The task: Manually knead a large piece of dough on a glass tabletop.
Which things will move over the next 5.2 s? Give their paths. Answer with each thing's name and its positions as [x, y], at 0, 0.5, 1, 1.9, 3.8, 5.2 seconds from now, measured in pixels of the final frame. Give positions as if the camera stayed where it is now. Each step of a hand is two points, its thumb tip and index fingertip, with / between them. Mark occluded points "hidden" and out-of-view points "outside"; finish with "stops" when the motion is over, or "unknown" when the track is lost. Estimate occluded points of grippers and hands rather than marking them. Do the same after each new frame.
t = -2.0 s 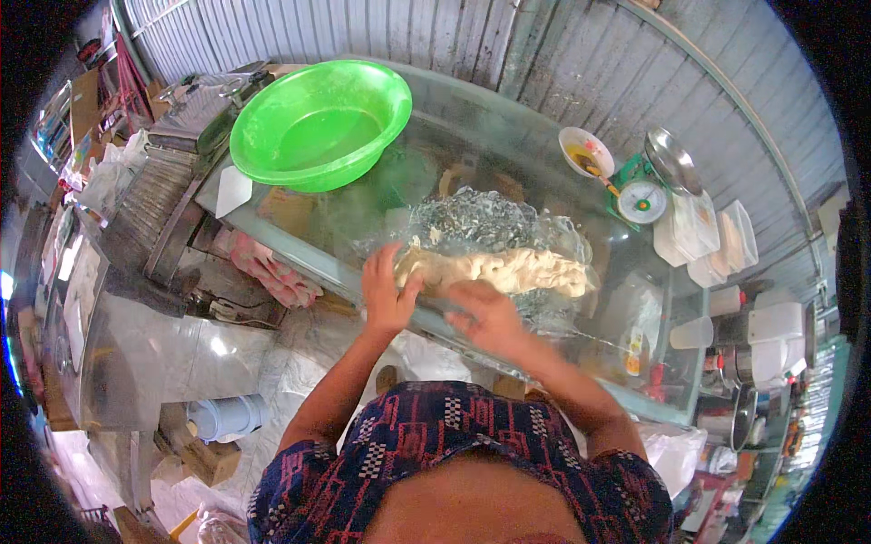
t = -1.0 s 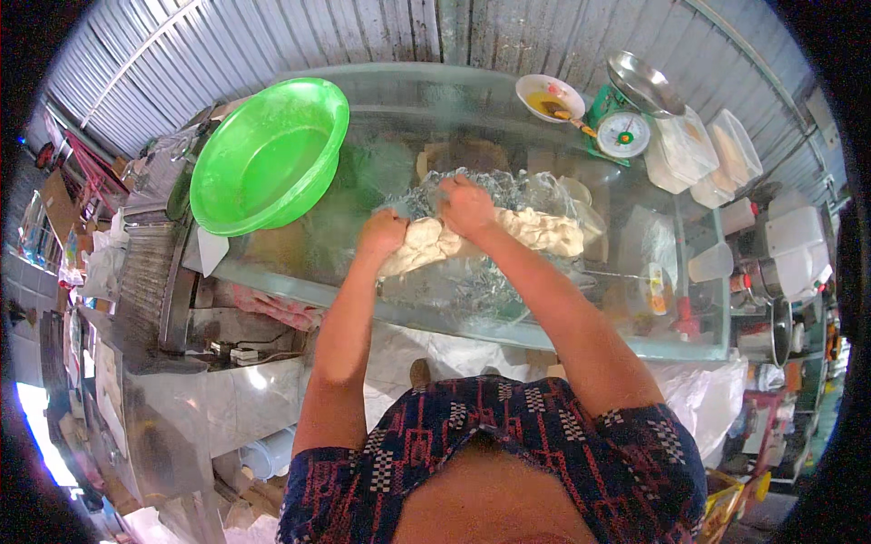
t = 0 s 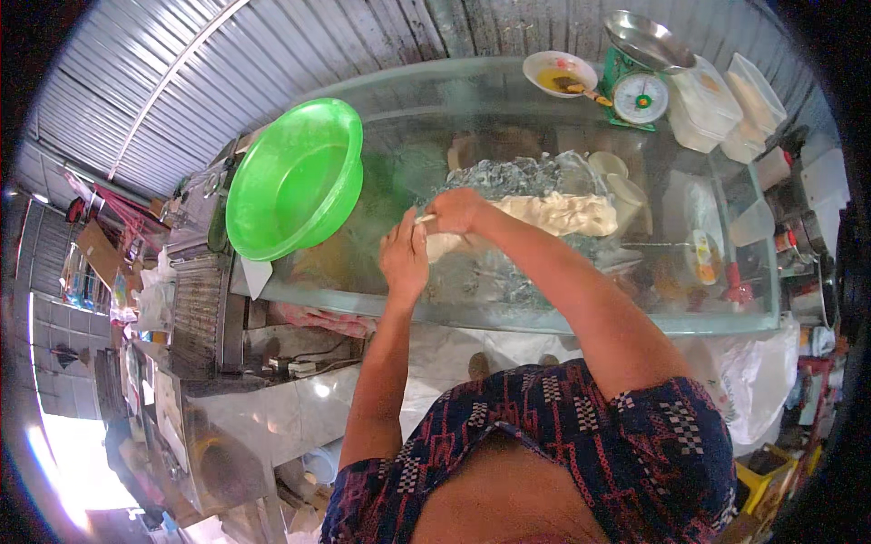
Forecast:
long roll of pale dough: [517, 214] [515, 218] [519, 210] [500, 209] [511, 210] [500, 209]
pastry brush with orange handle: [582, 90] [582, 90] [582, 90] [582, 90] [580, 72] [510, 171]
left hand: [423, 228]/[413, 212] [414, 198]/[412, 207] [423, 212]/[407, 198] [439, 239]/[435, 200] [470, 217]/[454, 190] [430, 215]/[431, 191]
right hand: [425, 238]/[433, 215] [441, 252]/[432, 212] [434, 215]/[444, 203] [491, 232]/[496, 197] [591, 65]/[590, 67] [577, 142]/[566, 146]

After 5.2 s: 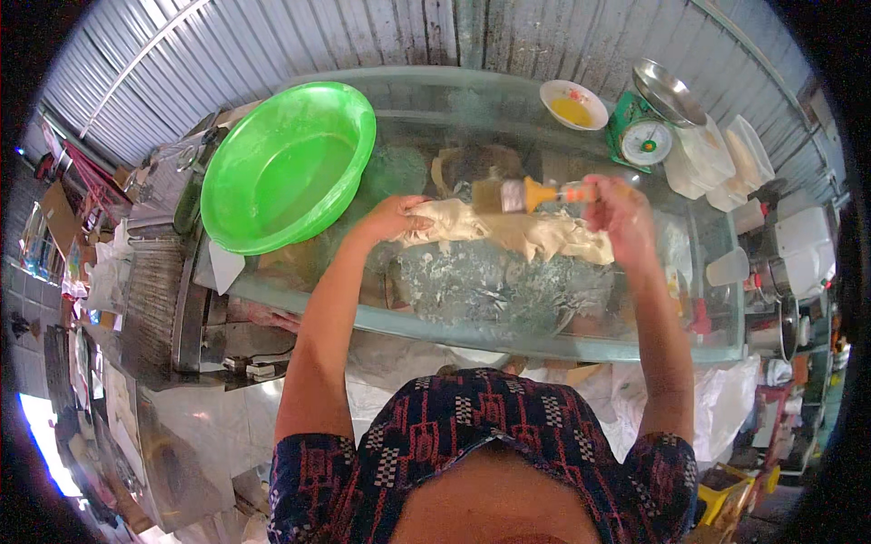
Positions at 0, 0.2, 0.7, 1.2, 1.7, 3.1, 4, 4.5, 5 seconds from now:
long roll of pale dough: [501, 228] [493, 216] [500, 221] [513, 223] [511, 218] [508, 224] [514, 229] [534, 223] [534, 216]
pastry brush with orange handle: [531, 194] [474, 240] [452, 257] [499, 272] [455, 262] [591, 125] stops
left hand: [430, 226]/[430, 200] [427, 225]/[431, 202] [431, 225]/[433, 201] [431, 223]/[431, 199] [429, 221]/[430, 199] [425, 223]/[422, 199] [462, 276]/[445, 240] [461, 235]/[448, 219] [458, 242]/[438, 208]
right hand: [605, 179]/[590, 180] [534, 230]/[524, 224] [498, 276]/[492, 262] [533, 282]/[530, 269] [495, 283]/[491, 268] [595, 136]/[580, 144] [479, 287]/[459, 242] [468, 242]/[462, 208] [455, 207]/[456, 181]

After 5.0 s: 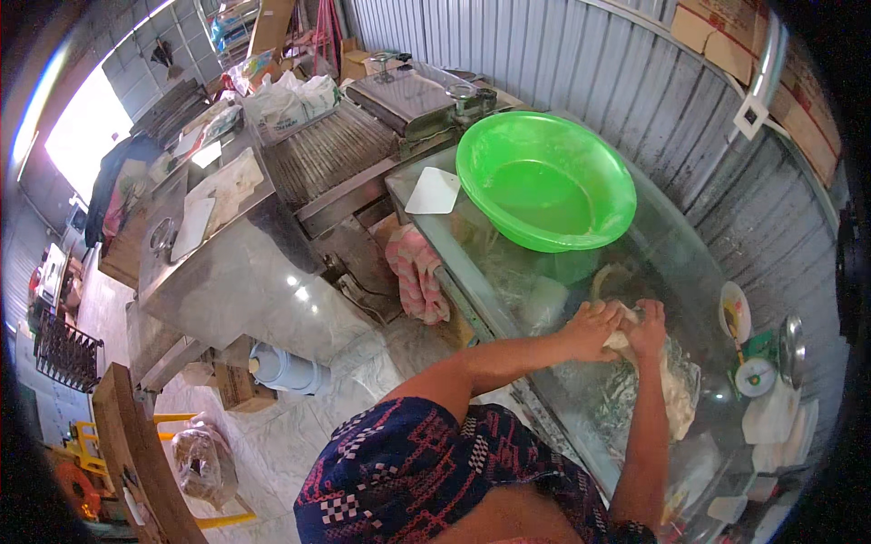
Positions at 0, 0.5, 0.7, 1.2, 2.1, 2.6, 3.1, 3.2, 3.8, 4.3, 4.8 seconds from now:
long roll of pale dough: [667, 374] [657, 381] [674, 392] [664, 370] [657, 377] [650, 370] [649, 379] [646, 378] [631, 371] [621, 392] [629, 364]
left hand: [611, 348]/[621, 314] [600, 352]/[616, 327] [624, 336]/[622, 321] [616, 333]/[628, 300] [599, 351]/[624, 304] [610, 308]/[610, 287] [605, 313]/[620, 295] [608, 317]/[621, 296] [612, 380]/[638, 355] [599, 400]/[621, 383] [642, 346]/[644, 334]
right hand: [625, 323]/[640, 306] [608, 355]/[627, 324] [625, 334]/[636, 322] [638, 299]/[643, 306] [608, 323]/[621, 317] [623, 300]/[635, 301] [588, 350]/[616, 333] [592, 355]/[623, 334] [621, 392]/[644, 362] [611, 416]/[635, 395] [638, 363]/[648, 361]

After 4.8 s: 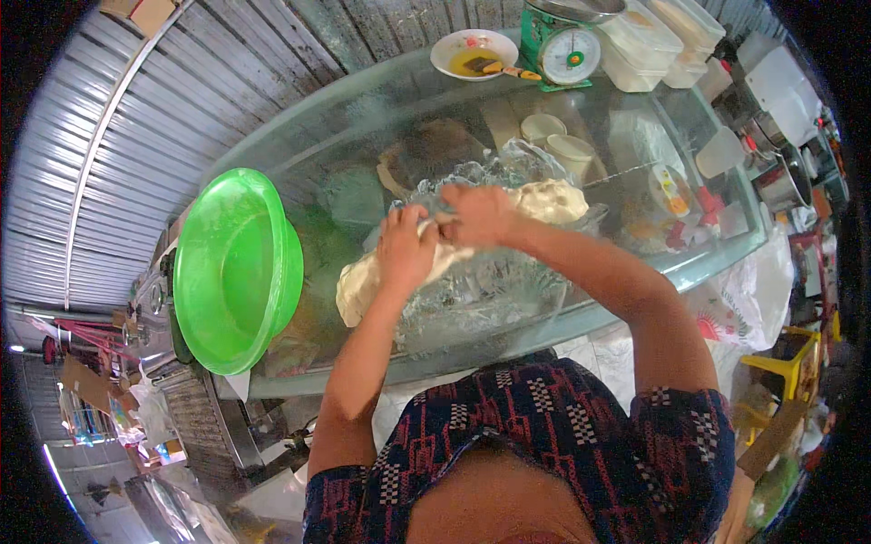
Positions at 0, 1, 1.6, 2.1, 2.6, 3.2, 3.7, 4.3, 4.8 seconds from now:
long roll of pale dough: [449, 248] [447, 232] [441, 229] [477, 277] [481, 272] [491, 250] [497, 242] [490, 234] [491, 231]
left hand: [432, 225]/[422, 214] [436, 248]/[421, 218] [419, 215]/[406, 202] [469, 325]/[448, 293] [535, 278]/[499, 231] [501, 219]/[480, 221] [506, 242]/[488, 218] [484, 211]/[467, 207] [502, 220]/[480, 195]
right hand: [453, 235]/[459, 215] [447, 235]/[445, 209] [437, 204]/[444, 191] [496, 314]/[485, 296] [518, 240]/[509, 207] [490, 209]/[500, 202] [513, 235]/[501, 210] [491, 212]/[494, 201] [510, 207]/[508, 181]

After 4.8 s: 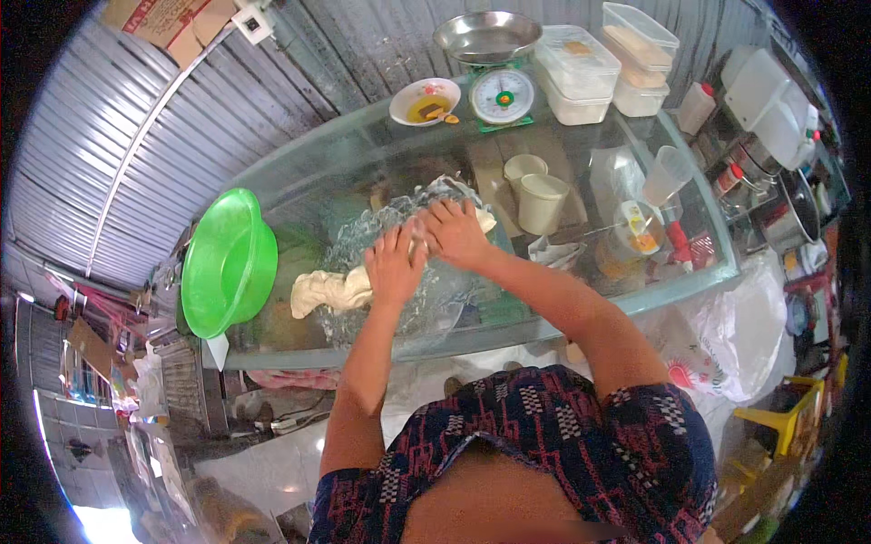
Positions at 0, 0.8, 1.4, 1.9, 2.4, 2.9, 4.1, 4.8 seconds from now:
long roll of pale dough: [408, 254] [401, 261] [378, 265] [394, 258] [396, 250] [392, 230] [389, 228] [378, 243]
left hand: [419, 246]/[404, 224] [443, 217]/[426, 200] [435, 215]/[420, 197] [424, 299]/[400, 258] [402, 261]/[383, 245] [382, 220]/[372, 220] [384, 234]/[366, 221] [365, 260]/[355, 251]
right hand: [424, 235]/[426, 213] [434, 202]/[444, 200] [433, 197]/[433, 185] [449, 272]/[431, 240] [408, 250]/[398, 227] [390, 215]/[389, 194] [385, 206]/[400, 198] [396, 244]/[398, 218]

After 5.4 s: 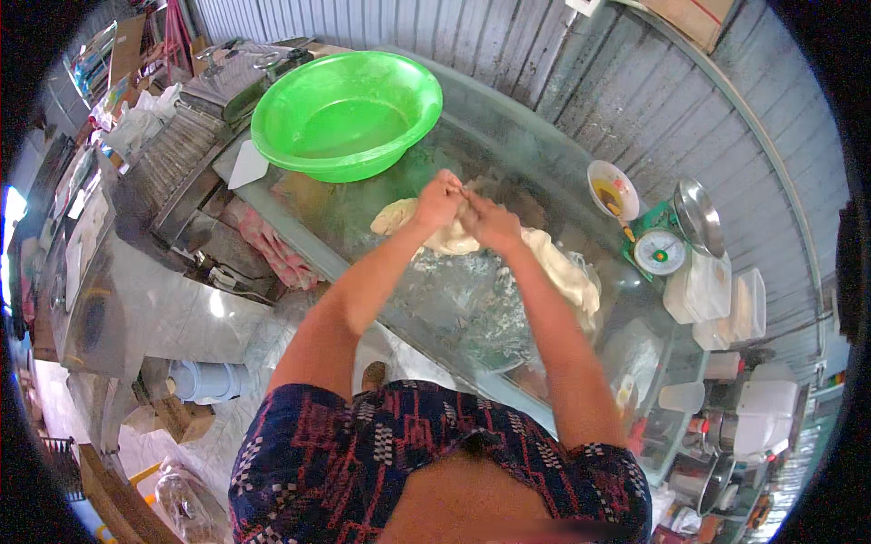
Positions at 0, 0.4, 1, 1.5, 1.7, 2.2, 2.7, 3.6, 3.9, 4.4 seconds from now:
long roll of pale dough: [501, 237] [500, 252] [494, 249] [492, 249] [491, 260] [491, 254] [482, 262] [504, 266] [528, 265] [520, 259]
left hand: [472, 201]/[465, 189] [449, 246]/[443, 221] [446, 224]/[435, 214] [427, 239]/[417, 213] [423, 268]/[415, 232] [419, 237]/[415, 216] [333, 230]/[342, 230] [382, 228]/[379, 208] [447, 249]/[450, 222] [451, 235]/[445, 225]
right hand: [464, 214]/[473, 193] [453, 266]/[464, 222] [453, 234]/[474, 232] [452, 243]/[463, 214] [444, 280]/[448, 239] [445, 229]/[464, 214] [376, 272]/[379, 236] [383, 288]/[381, 269] [442, 298]/[442, 287] [458, 249]/[466, 241]

